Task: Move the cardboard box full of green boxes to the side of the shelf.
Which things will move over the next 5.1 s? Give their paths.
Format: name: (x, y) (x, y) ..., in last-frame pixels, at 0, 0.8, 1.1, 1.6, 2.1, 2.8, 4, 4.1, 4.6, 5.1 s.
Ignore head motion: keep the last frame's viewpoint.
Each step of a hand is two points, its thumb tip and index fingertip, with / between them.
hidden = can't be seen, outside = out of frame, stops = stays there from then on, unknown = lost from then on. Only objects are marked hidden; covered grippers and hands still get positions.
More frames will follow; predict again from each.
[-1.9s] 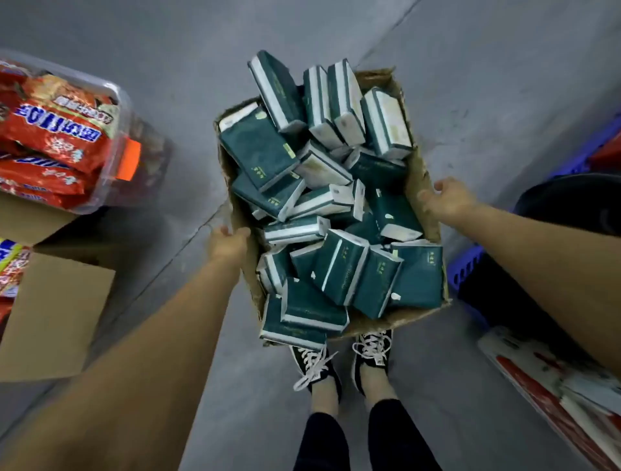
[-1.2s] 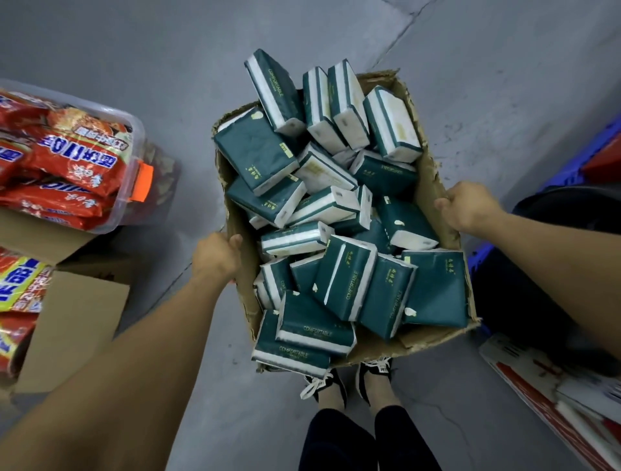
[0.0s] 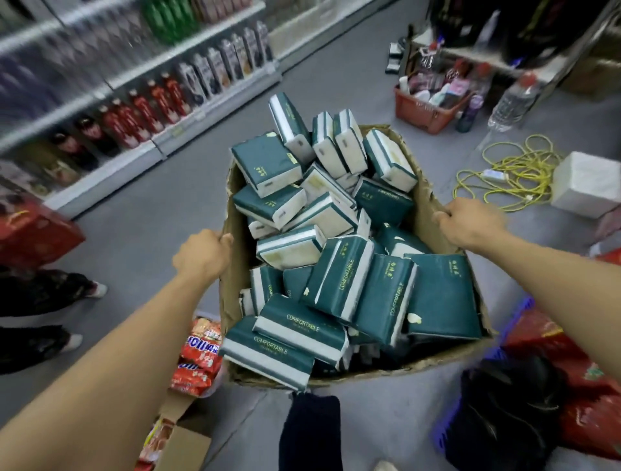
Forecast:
cardboard box of green packs: (349, 260) (311, 123) (318, 78) (317, 40) outside outside outside outside (380, 10) (374, 31)
left hand: (225, 231)/(220, 255) (205, 56)/(201, 69) (227, 13)/(224, 23) outside outside outside outside outside outside outside
right hand: (440, 212)/(453, 228) (358, 40)/(366, 51) outside outside outside outside outside outside outside outside

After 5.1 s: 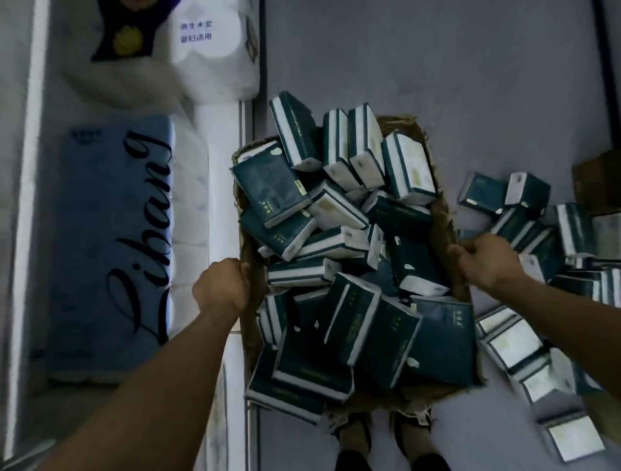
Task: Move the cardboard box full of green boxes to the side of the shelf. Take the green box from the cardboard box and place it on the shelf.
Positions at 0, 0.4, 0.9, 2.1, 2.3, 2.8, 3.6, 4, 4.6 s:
cardboard box of green packs: (351, 264) (331, 261) (330, 259) (331, 282) stops
green tissue pack: (388, 343) (388, 343) (388, 343) (388, 343) (326, 364) outside hidden hidden hidden
green tissue pack with white stripe: (351, 319) (351, 319) (351, 319) (323, 315) (325, 310) (358, 304) hidden hidden hidden
green tissue pack: (313, 361) (313, 361) (313, 361) (297, 363) (294, 363) (304, 368) hidden hidden hidden
left hand: (241, 260)/(237, 275) (237, 257)/(230, 272) (238, 277)/(234, 278) (305, 350)/(273, 338) (298, 355)/(267, 333) (294, 386)/(287, 355) unknown
right hand: (455, 246)/(464, 271) (425, 257)/(431, 280) (406, 261)/(416, 280) (311, 305)/(349, 303) (313, 304)/(347, 307) (376, 309)/(384, 298) unknown

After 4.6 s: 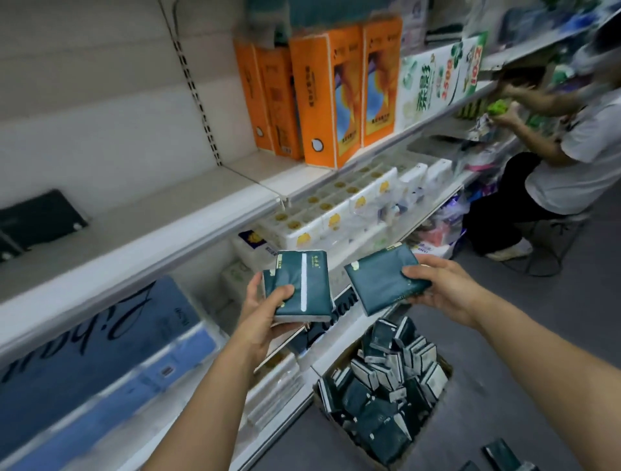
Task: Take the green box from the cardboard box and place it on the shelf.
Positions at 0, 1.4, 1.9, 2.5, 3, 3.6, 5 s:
green tissue pack: (386, 278) (94, 343) (90, 229) (134, 202) (107, 196) (100, 193) (101, 190)
green tissue pack with white stripe: (302, 285) (29, 379) (22, 274) (44, 236) (37, 231) (45, 229) (179, 177)
green tissue pack: (271, 286) outside outside (57, 255) (54, 247) (65, 246) (109, 218)
left hand: (294, 290)/(267, 269) outside outside (24, 235)/(27, 249) (24, 233)/(24, 239) (29, 230)/(31, 238) (96, 219)/(63, 214)
right hand: (401, 274)/(398, 263) (90, 334)/(78, 297) (99, 235)/(110, 208) (140, 195)/(124, 181) (118, 191)/(102, 176) (103, 186)/(94, 164) (175, 172)/(166, 161)

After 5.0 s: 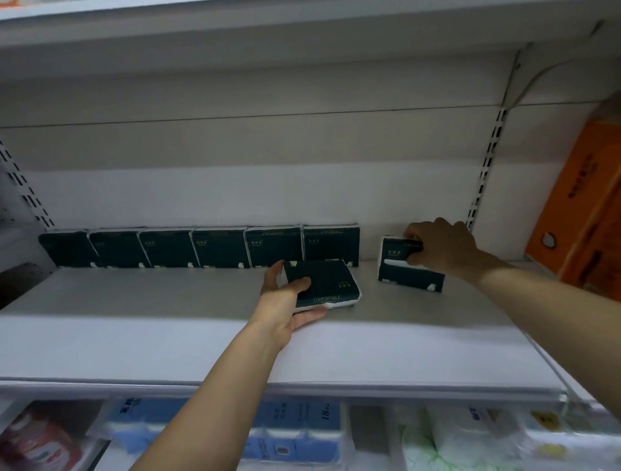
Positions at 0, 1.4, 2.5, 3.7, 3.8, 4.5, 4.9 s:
green tissue pack with white stripe: (411, 264) (389, 244) stops
green tissue pack: (323, 284) (336, 267) (457, 253) (449, 244) stops
left hand: (313, 284)/(292, 262) (323, 268)/(310, 261) (406, 258)/(388, 246) (406, 266)/(413, 265) (413, 281)/(420, 279) outside outside
right hand: (410, 257)/(406, 238) (370, 238)/(365, 288) (467, 253)/(461, 227) (471, 265)/(471, 260) (479, 282)/(474, 282) outside outside

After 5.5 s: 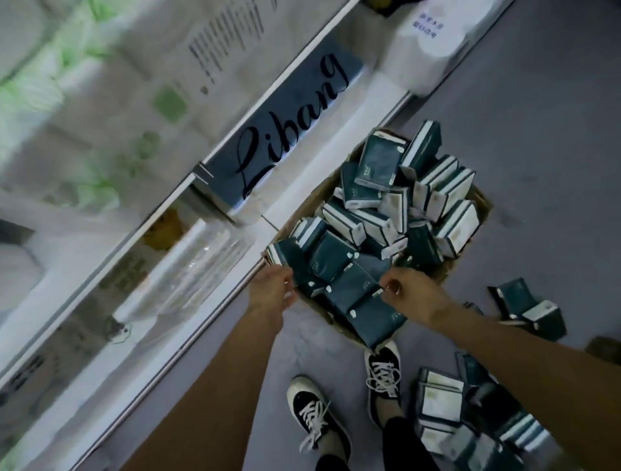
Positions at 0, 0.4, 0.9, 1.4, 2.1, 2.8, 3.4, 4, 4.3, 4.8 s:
green tissue pack: (376, 319) (372, 321) (360, 302) (350, 309) (347, 269) hidden hidden hidden hidden hidden
green tissue pack: (352, 286) (352, 286) (352, 286) (341, 296) (297, 256) hidden hidden hidden hidden hidden
green tissue pack: (289, 260) (288, 258) (293, 270) (299, 283) (251, 275) hidden hidden hidden hidden hidden
left hand: (291, 275)/(290, 271) (304, 252)/(264, 256) (296, 270)/(289, 268) (302, 287)/(294, 282) (256, 282)/(239, 260) unknown
right hand: (381, 294)/(381, 289) (370, 313)/(382, 285) (358, 294)/(366, 280) (340, 302)/(348, 284) (357, 261)/(342, 245) unknown

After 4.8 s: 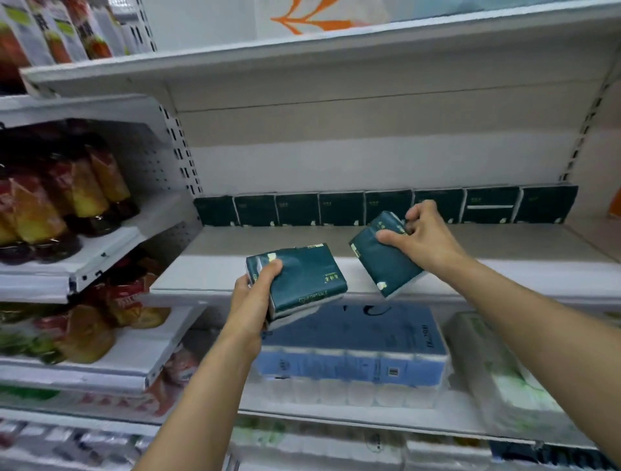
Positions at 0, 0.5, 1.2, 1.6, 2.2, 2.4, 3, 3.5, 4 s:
green tissue pack: (388, 253) (332, 252) (256, 230) (229, 224) (210, 216) (209, 216) (198, 209) stops
green tissue pack: (304, 278) (238, 261) (201, 246) (190, 251) (188, 248) (188, 248) (197, 237) (213, 226) (252, 212)
green tissue pack: (258, 267) (194, 252) (188, 271) (176, 275) (173, 273) (173, 273) (179, 259) (186, 243) (198, 239)
left hand: (279, 260)/(271, 270) (210, 244)/(214, 253) (184, 229)/(191, 242) (172, 234)/(184, 246) (166, 232)/(179, 243) (162, 227)/(180, 244) (171, 228)/(161, 220) (184, 218)/(174, 222) (182, 234)/(174, 233)
right hand: (377, 230)/(406, 216) (336, 257)/(335, 227) (258, 236)/(256, 216) (231, 230)/(229, 213) (212, 223)/(212, 198) (213, 221)/(211, 199) (206, 184)/(213, 206) (208, 220)/(223, 230) (245, 203)/(261, 189)

